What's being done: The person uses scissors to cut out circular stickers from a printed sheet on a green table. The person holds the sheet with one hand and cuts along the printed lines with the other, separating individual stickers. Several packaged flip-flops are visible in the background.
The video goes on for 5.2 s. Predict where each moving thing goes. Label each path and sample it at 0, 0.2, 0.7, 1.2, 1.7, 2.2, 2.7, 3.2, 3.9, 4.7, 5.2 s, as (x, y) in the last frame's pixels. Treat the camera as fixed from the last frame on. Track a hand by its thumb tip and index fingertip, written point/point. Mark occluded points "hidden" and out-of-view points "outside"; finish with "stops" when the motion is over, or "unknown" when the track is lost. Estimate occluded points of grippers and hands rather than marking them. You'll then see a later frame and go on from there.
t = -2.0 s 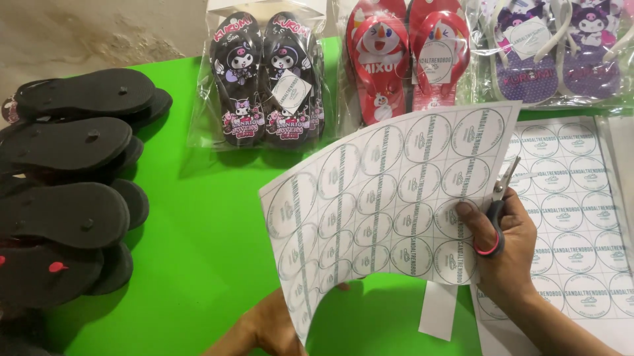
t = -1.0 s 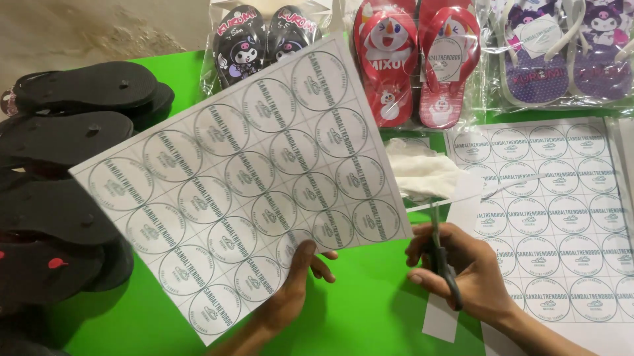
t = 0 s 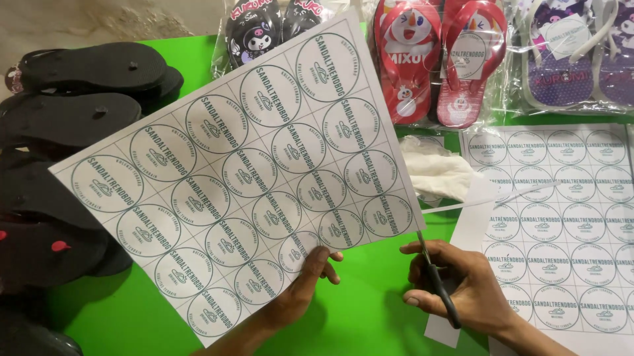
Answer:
printed sheet of round stickers: (256, 183) (246, 184) (264, 187) (266, 185) (266, 183) (263, 182) (275, 187) (273, 187) (285, 190) (285, 190) (290, 193)
black-handled scissors: (431, 270) (430, 267) (431, 268) (433, 267) (433, 267) (433, 265) (437, 268) (437, 266) (441, 267) stops
left hand: (319, 253)/(339, 261) (319, 248)/(338, 255) (324, 255)/(343, 262) (328, 256)/(347, 264) (325, 259)/(347, 261) (325, 256)/(346, 265) (329, 263)/(351, 270) (329, 262)/(350, 271) (336, 268)/(355, 277) (336, 266)/(354, 277) (341, 269)/(355, 281)
right hand: (405, 297)/(406, 255) (405, 298)/(406, 255) (406, 297)/(408, 252) (406, 297)/(408, 251) (406, 294)/(409, 251) (405, 292)/(408, 250) (409, 295)/(421, 273) (407, 291)/(414, 259) (410, 294)/(422, 263) (410, 285)/(425, 270) (412, 292)/(425, 261)

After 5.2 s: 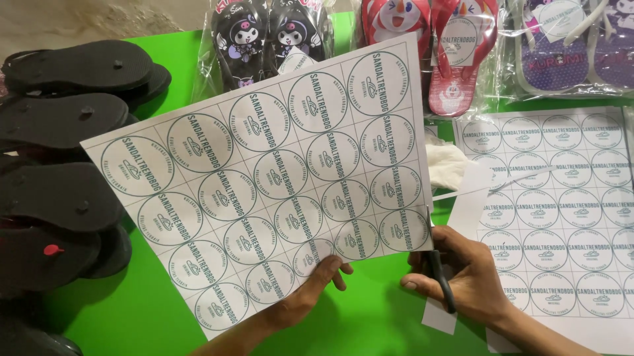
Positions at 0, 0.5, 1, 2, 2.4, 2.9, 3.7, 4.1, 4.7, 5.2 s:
printed sheet of round stickers: (281, 188) (287, 186) (295, 180) (281, 192) (292, 197) (294, 197) (303, 204) (305, 203) (310, 205) (313, 210)
black-handled scissors: (435, 255) (436, 255) (436, 256) (436, 254) (440, 252) (438, 253) (447, 254) (446, 253) (450, 249) (452, 249)
left hand: (334, 262)/(350, 275) (335, 262)/(348, 280) (329, 260)/(347, 280) (333, 264)/(346, 279) (341, 270)/(352, 287) (342, 269)/(353, 284) (343, 279)/(354, 293) (344, 278)/(355, 293) (344, 281)/(357, 297) (343, 285)/(359, 299)
right hand: (404, 284)/(418, 252) (405, 284)/(417, 255) (405, 285)/(417, 253) (406, 277)/(413, 238) (407, 275)/(417, 236) (418, 272)/(422, 245) (415, 271)/(424, 240) (416, 270)/(423, 236) (415, 270)/(426, 239) (418, 266)/(432, 245)

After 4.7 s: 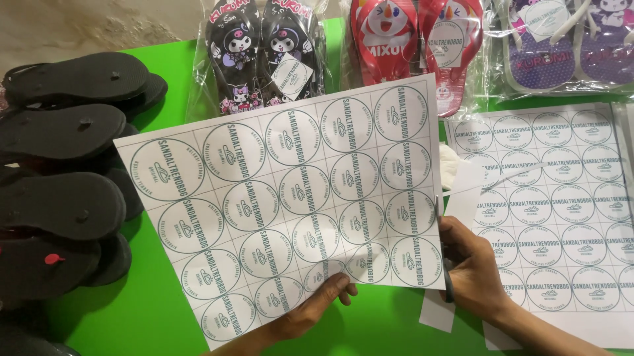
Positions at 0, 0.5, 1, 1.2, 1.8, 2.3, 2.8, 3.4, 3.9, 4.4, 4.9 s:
printed sheet of round stickers: (305, 208) (309, 212) (308, 211) (313, 217) (316, 221) (317, 216) (338, 193) (325, 203) (359, 203) (326, 210) (335, 217)
black-handled scissors: (443, 247) (444, 247) (443, 246) (445, 246) (449, 247) (448, 246) (449, 243) (449, 242) (465, 222) (454, 240) (461, 236)
left hand: (340, 282)/(354, 297) (340, 286)/(356, 299) (340, 285)/(355, 298) (340, 291)/(357, 300) (339, 301)/(356, 294) (339, 296)/(354, 294) (319, 249)/(377, 304) (338, 272)/(364, 286) (326, 256)/(370, 325) (331, 267)/(356, 299) (337, 268)/(355, 291)
right hand: (410, 269)/(419, 237) (412, 265)/(425, 243) (413, 265)/(419, 230) (412, 263)/(422, 235) (418, 258)/(429, 241) (418, 259)/(426, 231) (418, 256)/(430, 235) (416, 254)/(427, 230) (427, 259)/(446, 242) (418, 250)/(430, 228) (419, 252)/(434, 221)

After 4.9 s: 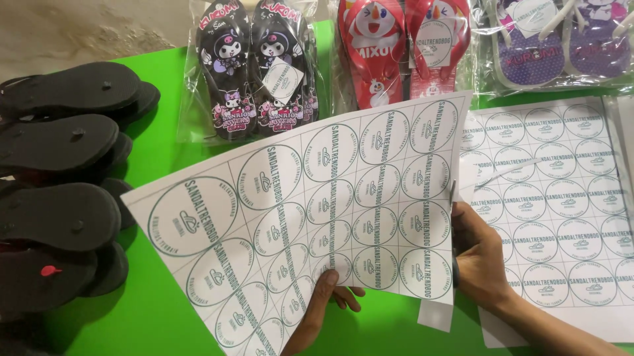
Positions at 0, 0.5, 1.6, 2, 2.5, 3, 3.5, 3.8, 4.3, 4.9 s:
printed sheet of round stickers: (329, 220) (327, 219) (334, 221) (344, 224) (343, 224) (344, 224) (353, 228) (351, 228) (346, 227) (337, 265)
black-handled scissors: (454, 235) (453, 234) (457, 230) (466, 229) (466, 227) (466, 225) (474, 221) (473, 220) (471, 222) (457, 216)
left hand: (332, 271)/(351, 293) (331, 271)/(350, 291) (334, 272)/(353, 282) (338, 276)/(357, 286) (338, 276)/(357, 288) (338, 276)/(357, 289) (340, 278)/(357, 292) (341, 278)/(356, 292) (341, 284)/(354, 301) (343, 327)/(341, 334)
right hand: (413, 253)/(427, 221) (416, 249)/(427, 221) (420, 246)/(433, 214) (426, 247)/(443, 214) (425, 244)/(442, 210) (426, 242)/(443, 208) (431, 238)/(454, 212) (430, 238)/(454, 212) (427, 239)/(447, 210) (421, 243)/(435, 222)

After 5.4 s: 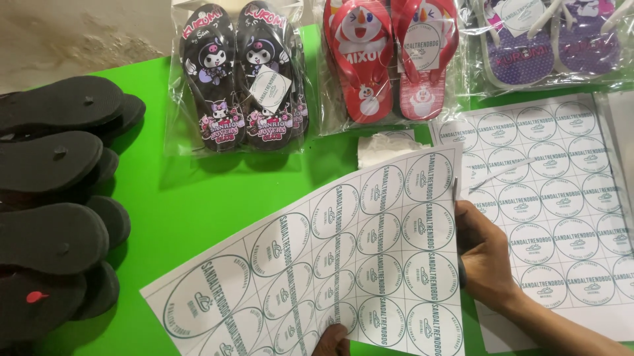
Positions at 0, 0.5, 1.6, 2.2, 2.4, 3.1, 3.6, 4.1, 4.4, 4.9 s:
printed sheet of round stickers: (335, 271) (334, 268) (335, 235) (341, 234) stops
black-handled scissors: (458, 229) (460, 224) (456, 179) (465, 181) (465, 181) (470, 180) (471, 176) (471, 175) (478, 170) (476, 169)
left hand: (342, 326)/(338, 341) (344, 326)/(340, 335) (345, 293)/(351, 317) (346, 294)/(349, 314) (345, 295)/(350, 310) (347, 292)/(351, 319) (347, 293)/(350, 319) (346, 292)/(348, 320) (349, 293)/(349, 323) (347, 291)/(346, 326)
right hand: (419, 251)/(433, 220) (419, 249)/(432, 215) (419, 204)/(429, 173) (424, 200)/(438, 168) (425, 199)/(437, 168) (427, 197)/(440, 164) (430, 194)/(444, 160) (430, 196)/(444, 158) (435, 190)/(450, 161) (434, 191)/(451, 157)

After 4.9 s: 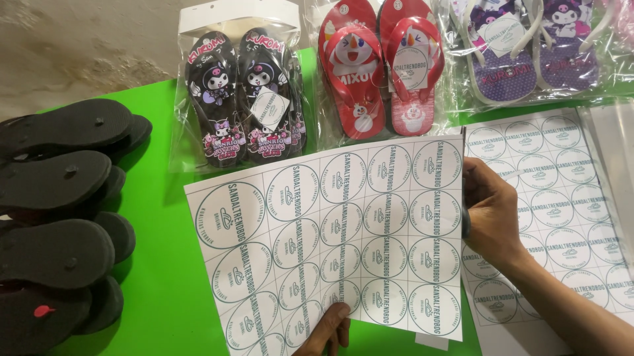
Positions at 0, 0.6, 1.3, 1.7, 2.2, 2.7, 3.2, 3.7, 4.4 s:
printed sheet of round stickers: (341, 242) (339, 240) (334, 237) (254, 206) (243, 181) (255, 186) stops
black-handled scissors: (464, 182) (469, 184) (473, 174) (420, 217) (395, 261) stops
left hand: (345, 303)/(344, 338) (344, 303)/(344, 338) (343, 301)/(342, 338) (309, 260)/(327, 289) (316, 235)/(328, 255) (320, 241)/(329, 264) stops
right hand: (426, 203)/(440, 171) (428, 208)/(445, 173) (444, 189)/(456, 162) (395, 237)/(396, 216) (369, 287)/(369, 253) (368, 284)/(367, 248) stops

